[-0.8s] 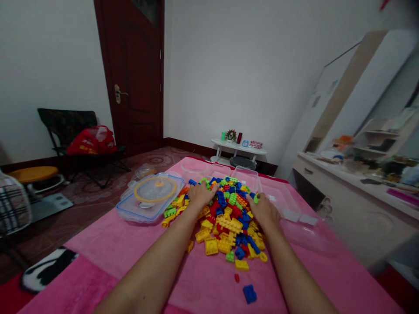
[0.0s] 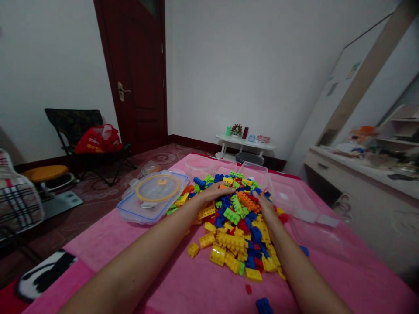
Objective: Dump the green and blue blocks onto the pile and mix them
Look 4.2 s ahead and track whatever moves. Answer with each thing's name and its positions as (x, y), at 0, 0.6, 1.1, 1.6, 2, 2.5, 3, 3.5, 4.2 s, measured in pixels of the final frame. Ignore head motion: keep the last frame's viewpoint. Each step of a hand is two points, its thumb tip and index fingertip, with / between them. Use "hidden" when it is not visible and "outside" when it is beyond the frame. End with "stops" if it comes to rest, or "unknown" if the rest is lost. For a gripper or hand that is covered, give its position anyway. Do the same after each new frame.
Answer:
pile of colorful building blocks: (232, 220) (235, 225) (232, 227) (227, 225) (227, 225) (228, 225) (227, 228) (228, 226) (228, 220)
left hand: (236, 190)/(235, 189) (208, 248)/(222, 202) (209, 224)/(225, 205) (241, 184)/(242, 174) (244, 191)/(245, 183) (229, 180)/(221, 180) (234, 189)/(224, 183) (240, 188)/(236, 191) (224, 231)/(230, 196)

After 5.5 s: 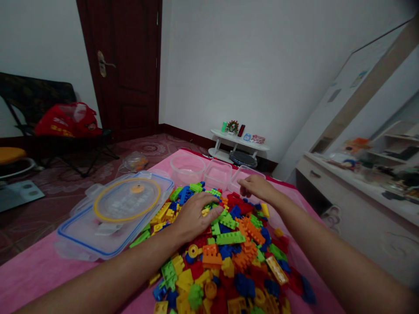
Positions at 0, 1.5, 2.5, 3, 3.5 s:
pile of colorful building blocks: (221, 246) (213, 247) (221, 280) stops
right hand: (237, 182)/(241, 195) (222, 193)/(216, 194) (231, 229)/(227, 215) (241, 227)/(235, 213) outside/(195, 313)

